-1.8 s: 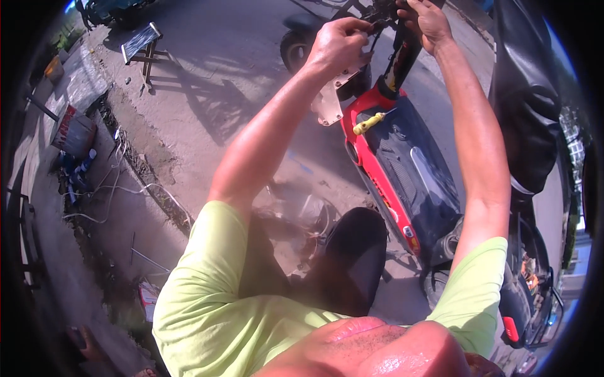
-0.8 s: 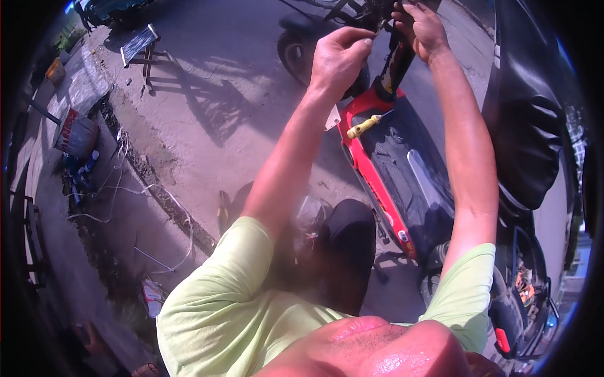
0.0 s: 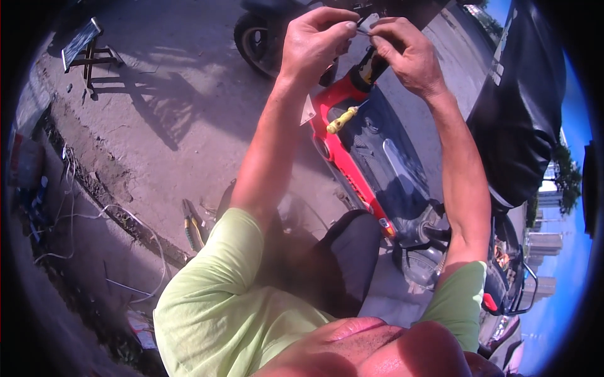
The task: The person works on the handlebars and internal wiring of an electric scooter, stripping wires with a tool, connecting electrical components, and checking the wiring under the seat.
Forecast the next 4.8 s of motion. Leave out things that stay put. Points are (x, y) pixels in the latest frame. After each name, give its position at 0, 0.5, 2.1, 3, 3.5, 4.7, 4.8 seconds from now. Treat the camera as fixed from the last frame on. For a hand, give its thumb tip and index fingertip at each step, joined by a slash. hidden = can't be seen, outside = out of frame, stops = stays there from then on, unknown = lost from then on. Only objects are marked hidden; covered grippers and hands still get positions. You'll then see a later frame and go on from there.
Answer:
yellow-handled wire stripper pliers: (192, 226) (192, 226) (193, 218) (323, 67) (345, 64) (317, 53) (316, 52)
thin scooter electrical wires with connector: (365, 26) (373, 22) hidden (355, 18) (353, 29) (366, 35) (366, 35)
left hand: (353, 25)/(356, 20) (362, 23)/(362, 11) (201, 231)/(188, 225) (304, 74)/(306, 66) (330, 78)/(322, 57) (324, 61)/(320, 54) (325, 59)/(320, 50)
right hand: (376, 42)/(376, 33) (379, 24)/(378, 17) (383, 39)/(379, 34) (362, 27)/(359, 22) (357, 35)/(356, 28) (383, 36)/(373, 32) (382, 36)/(372, 32)

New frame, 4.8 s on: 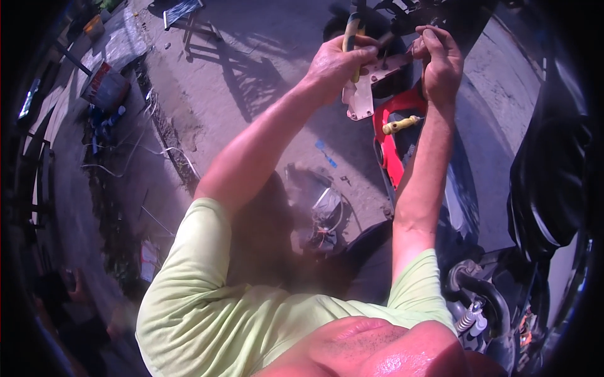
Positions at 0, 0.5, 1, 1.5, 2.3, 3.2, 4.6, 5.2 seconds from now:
yellow-handled wire stripper pliers: (352, 30) (382, 23) (371, 8) (371, 41) (380, 47) (379, 50) (372, 14) (368, 10)
thin scooter electrical wires with connector: (413, 30) (416, 31) (400, 29) (404, 20) (405, 25) (410, 29) (400, 33) (395, 32)
left hand: (376, 50)/(377, 45) (405, 46)/(404, 45) (395, 28)/(390, 29) (389, 67)/(388, 63) (383, 78)/(387, 51) (382, 72)/(378, 62) (393, 39)/(389, 39) (390, 31)/(385, 32)
right hand: (429, 32)/(420, 28) (435, 31)/(425, 24) (407, 36)/(409, 27) (415, 28)/(419, 22) (409, 30)/(413, 24) (407, 36)/(408, 31) (407, 39)/(411, 26) (403, 38)/(402, 28)

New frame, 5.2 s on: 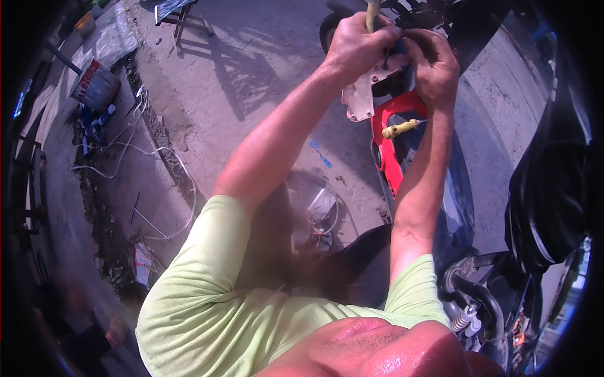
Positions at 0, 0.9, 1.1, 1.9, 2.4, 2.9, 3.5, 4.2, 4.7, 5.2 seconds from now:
yellow-handled wire stripper pliers: (374, 9) (392, 50) (391, 52) (384, 53) (398, 58) (385, 57) (372, 50) (319, 105) (326, 113) (326, 113)
thin scooter electrical wires with connector: (401, 34) (417, 32) (417, 33) (414, 35) (424, 33) (415, 28) (405, 21) (445, 12) (465, 20) (457, 20)
left hand: (397, 33)/(391, 33) (399, 80)/(403, 66) (397, 78)/(391, 67) (385, 78)/(383, 64) (399, 81)/(395, 68) (392, 76)/(399, 80) (370, 53)/(387, 60) (313, 97)/(307, 96) (363, 49)/(367, 46) (445, 39)/(447, 26)
right hand: (409, 41)/(409, 30) (419, 37)/(422, 29) (418, 38)/(422, 30) (417, 40)/(419, 33) (427, 37)/(425, 34) (418, 29)/(416, 33) (417, 27)/(414, 28) (457, 21)/(453, 11) (475, 10)/(472, 13) (468, 5)/outside

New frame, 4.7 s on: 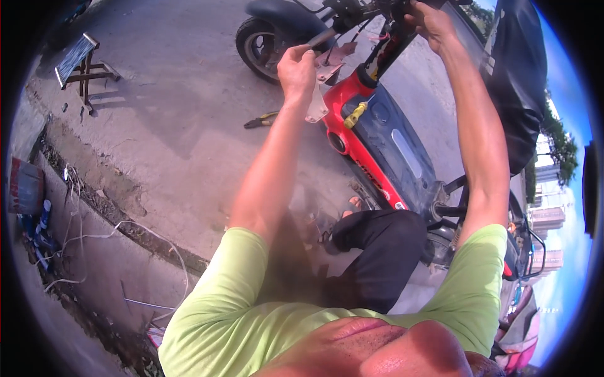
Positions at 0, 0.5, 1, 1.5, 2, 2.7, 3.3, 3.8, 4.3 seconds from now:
left hand: (313, 54)/(313, 49) (402, 41)/(401, 28) (399, 31)/(398, 24) (400, 18)/(398, 7) (394, 17)/(396, 10) (398, 19)/(396, 13) (404, 21)/(402, 13) (391, 15)/(394, 13) (393, 14)/(396, 15)

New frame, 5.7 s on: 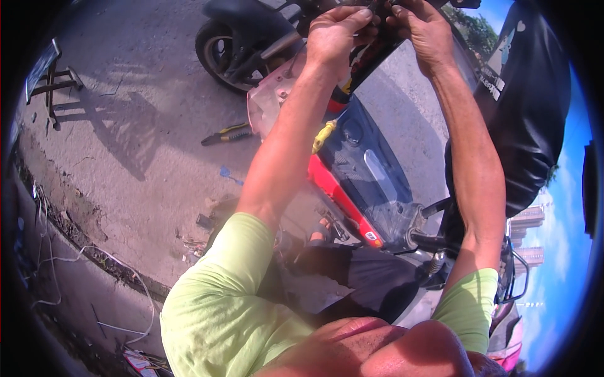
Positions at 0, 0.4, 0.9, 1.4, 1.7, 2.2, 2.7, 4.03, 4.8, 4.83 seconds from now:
right hand: (397, 5)/outside (396, 4)/outside (397, 5)/outside (396, 5)/outside (396, 5)/outside (395, 4)/outside (395, 5)/outside outside outside (388, 1)/outside

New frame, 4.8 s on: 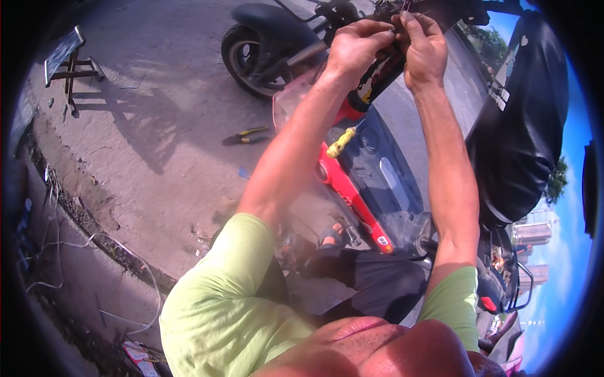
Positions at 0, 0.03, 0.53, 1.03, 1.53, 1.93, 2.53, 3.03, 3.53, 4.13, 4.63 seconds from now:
thin scooter electrical wires with connector: (399, 25) (398, 24) (384, 32) (392, 50) (398, 51) (397, 52) (398, 55) (399, 50) (401, 51) (401, 49) (390, 46)
left hand: (389, 32)/(389, 28) (389, 33)/(389, 28) (381, 25)/(379, 21) (382, 49)/(382, 43) (391, 56)/(391, 48) (391, 57)/(389, 50) (394, 58)/(394, 50) (390, 41)/(387, 46) (382, 41)/(384, 39) (373, 25)/(371, 14) (386, 34)/(384, 28)
right hand: (406, 17)/(406, 14) (406, 18)/(407, 14) (381, 40)/(385, 33) (397, 60)/(396, 49) (401, 65)/(401, 57) (402, 66)/(402, 59) (402, 68)/(401, 59) (400, 66)/(400, 61) (399, 65)/(401, 59) (398, 62)/(398, 55) (385, 63)/(385, 52)

